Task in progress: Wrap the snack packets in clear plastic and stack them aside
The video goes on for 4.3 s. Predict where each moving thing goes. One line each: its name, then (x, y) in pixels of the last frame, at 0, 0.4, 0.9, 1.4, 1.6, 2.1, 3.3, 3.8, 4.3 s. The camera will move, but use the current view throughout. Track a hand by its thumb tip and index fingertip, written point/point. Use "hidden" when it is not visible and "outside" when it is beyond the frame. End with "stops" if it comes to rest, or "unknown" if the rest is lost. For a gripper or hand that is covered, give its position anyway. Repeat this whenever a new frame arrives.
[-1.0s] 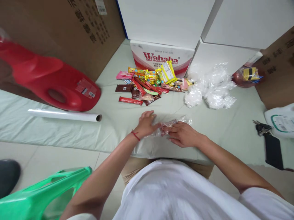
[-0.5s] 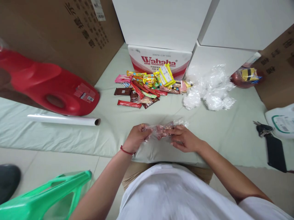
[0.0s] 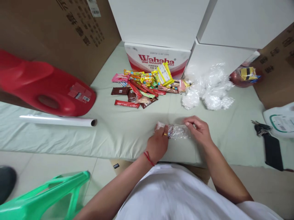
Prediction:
brown snack packet in clear plastic: (169, 131) (168, 131) (161, 127) (160, 127) (161, 126) (162, 122) (256, 59) hidden hidden
left hand: (165, 136)/(167, 126) (168, 139)/(168, 125) (167, 140)/(170, 131) (161, 139)/(168, 130) (164, 141)/(167, 128) (165, 124)/(163, 118) unknown
right hand: (182, 126)/(180, 123) (181, 130)/(184, 133) (161, 125)/(162, 127) (159, 147)/(157, 142) (163, 156)/(159, 157) (176, 136)/(172, 129) (263, 53)/(255, 58) (251, 59)/(248, 62) (230, 82)/(230, 91)

